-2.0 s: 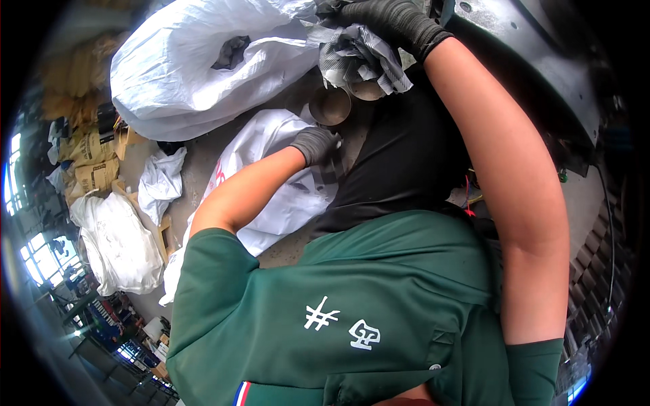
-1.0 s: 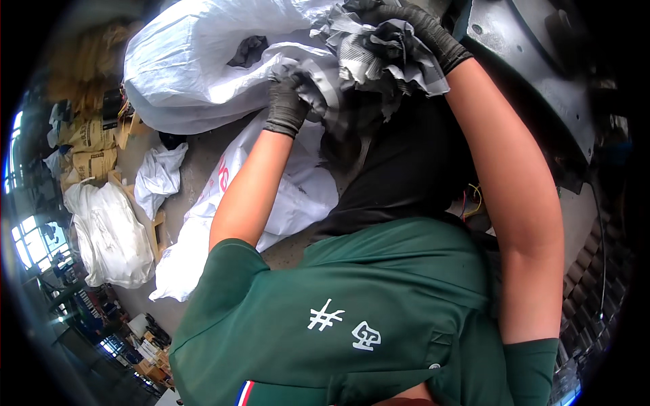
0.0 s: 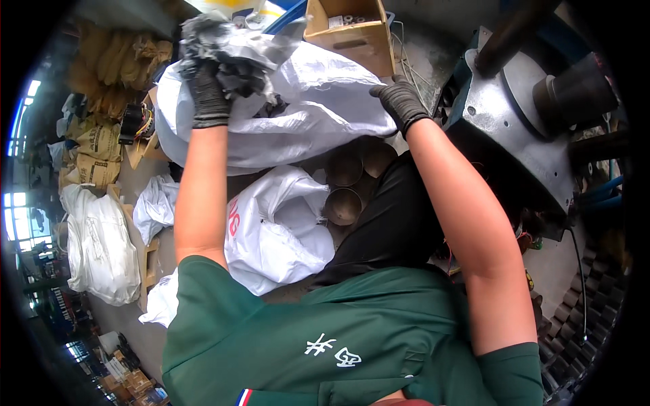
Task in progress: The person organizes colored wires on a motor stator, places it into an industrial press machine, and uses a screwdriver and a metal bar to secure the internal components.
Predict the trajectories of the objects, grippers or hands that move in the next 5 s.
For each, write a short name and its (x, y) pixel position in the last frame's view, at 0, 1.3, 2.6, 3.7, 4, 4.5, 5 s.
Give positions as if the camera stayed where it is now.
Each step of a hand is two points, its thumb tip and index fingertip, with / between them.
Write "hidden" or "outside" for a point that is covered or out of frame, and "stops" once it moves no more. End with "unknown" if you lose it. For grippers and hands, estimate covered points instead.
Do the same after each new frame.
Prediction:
large plain white woven sack: (279, 107) (291, 116) (254, 62) (292, 88) stops
shiny steel sleeve: (342, 206) (342, 206) (342, 206) (326, 163) (351, 155) (470, 72) hidden
blue press lever with ball knob: (582, 279) (582, 279) (582, 279) (580, 270) (588, 281) (597, 260) (595, 259)
left hand: (210, 57)/(211, 48) (268, 110)/(262, 99) (256, 82)/(255, 63) (360, 161)/(361, 153) (359, 146)/(358, 142) (376, 55)/(358, 53) unknown
right hand: (370, 92)/(394, 79) (406, 68)/(380, 59) (404, 73)/(396, 56) (580, 328)/(588, 327) (599, 310)/(604, 315) unknown

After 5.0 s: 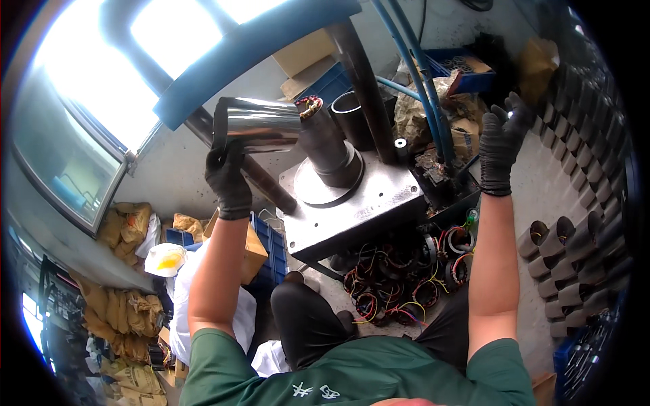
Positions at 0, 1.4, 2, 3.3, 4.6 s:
shiny steel sleeve: (259, 125) (297, 92) (265, 153) stops
blue press lever with ball knob: (474, 160) (490, 164) (492, 205) stops
left hand: (234, 147)/(229, 147) (283, 72)/(271, 81) (342, 184)/(324, 170) (339, 179)/(320, 162) (342, 179)/(321, 161)
right hand: (491, 113)/(509, 93) (511, 108)/(508, 103) (522, 246)/(511, 236) (516, 264)/(523, 265) (524, 257)/(519, 254)

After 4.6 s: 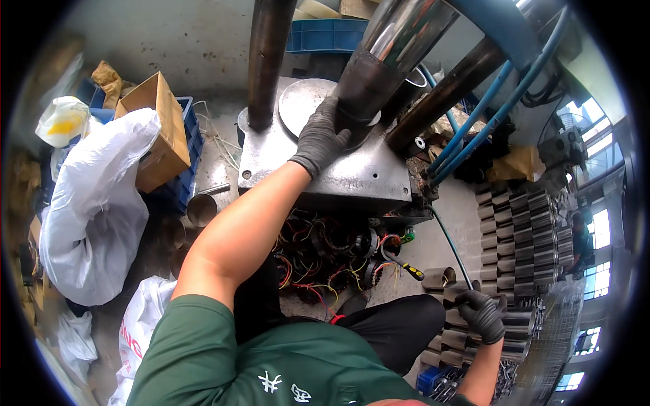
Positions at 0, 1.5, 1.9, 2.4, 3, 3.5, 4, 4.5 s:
blue press lever with ball knob: (453, 247) (453, 247) (452, 247) (455, 239) (456, 244) (455, 243) (456, 238) (479, 196)
right hand: (466, 302)/(462, 298) (461, 298)/(467, 301) (462, 298)/(466, 300) (476, 287)/(473, 281) (469, 298)/(463, 291) (475, 293)/(469, 284) (479, 284)/(474, 277) (537, 161)/(537, 157)

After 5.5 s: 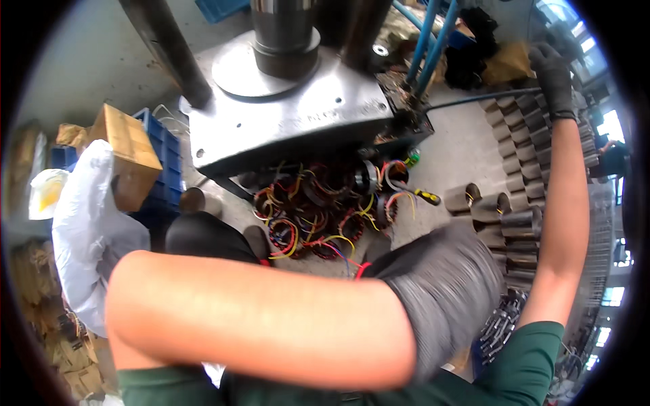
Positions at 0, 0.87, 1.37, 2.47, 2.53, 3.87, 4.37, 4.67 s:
shiny steel sleeve: (283, 8) (283, 8) (283, 8) outside (341, 8) (422, 175) (439, 191) (493, 230)
blue press lever with ball knob: (482, 97) (474, 98) (471, 137) (462, 139) stops
dark steel cylindrical fixture: (283, 32) (283, 32) (283, 32) (290, 20) (278, 26) (343, 85) (349, 102) (342, 105)
left hand: (394, 281)/(408, 274) (293, 90)/(290, 87) (332, 161)/(337, 144) (291, 58)/(304, 49) (289, 62)/(301, 52) (369, 68)/(348, 64) (363, 65)/(341, 63) (353, 56)/(332, 58)
right hand: (520, 44)/(520, 40) (521, 47)/(523, 47) (520, 140)/(521, 133) (323, 28)/(316, 21) (329, 66)/(306, 40) (394, 172)/(377, 167) (429, 200)/(405, 176) (483, 216)/(460, 187)

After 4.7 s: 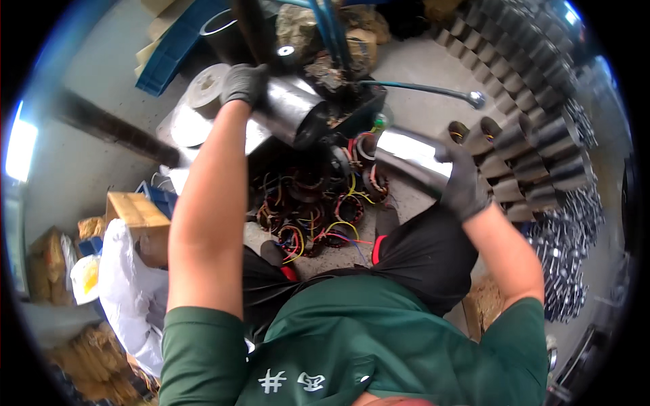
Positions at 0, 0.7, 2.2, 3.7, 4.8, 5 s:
shiny steel sleeve: (418, 162) (453, 249) (490, 240) hidden hidden hidden
dark steel cylindrical fixture: (290, 110) (256, 112) (286, 110) (224, 53) (192, 79) (192, 79)
motor stator with colored wires: (338, 163) (338, 163) (338, 163) (338, 163) (334, 174) (313, 183)
left hand: (272, 67)/(259, 77) (252, 66)/(236, 74) (256, 84)/(242, 78) (231, 93)/(235, 92) (216, 123)/(215, 125) (219, 125)/(217, 125)
right hand: (444, 151)/(412, 133) (441, 242)/(442, 245) (445, 166)/(446, 159) (218, 49)/(208, 55) (323, 182)/(308, 169) (310, 186)/(303, 173)

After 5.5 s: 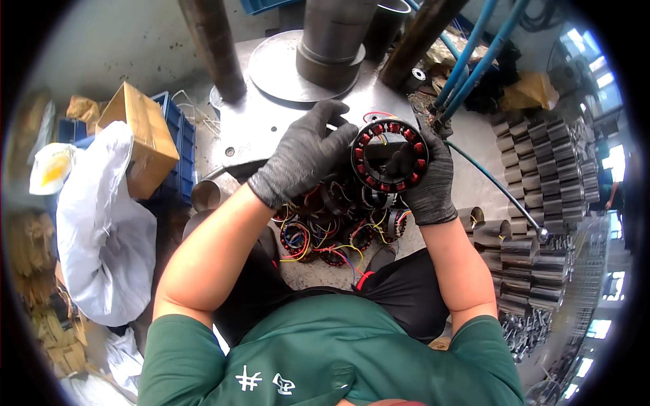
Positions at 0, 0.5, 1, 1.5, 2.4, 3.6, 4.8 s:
motor stator with colored wires: (390, 155) (385, 159) (389, 151) (390, 135) (403, 129) (387, 157) (411, 167)
left hand: (354, 130)/(344, 113) (372, 148)/(363, 116) (359, 126)/(367, 134) (376, 155)/(363, 110) (352, 126)/(355, 127) (379, 163)/(372, 155) (390, 188)/(385, 127)
right hand: (424, 135)/(410, 141) (426, 137)/(410, 137) (428, 135)/(413, 142) (429, 121)/(407, 111) (454, 123)/(401, 106) (374, 161)/(388, 119) (397, 157)/(401, 116)

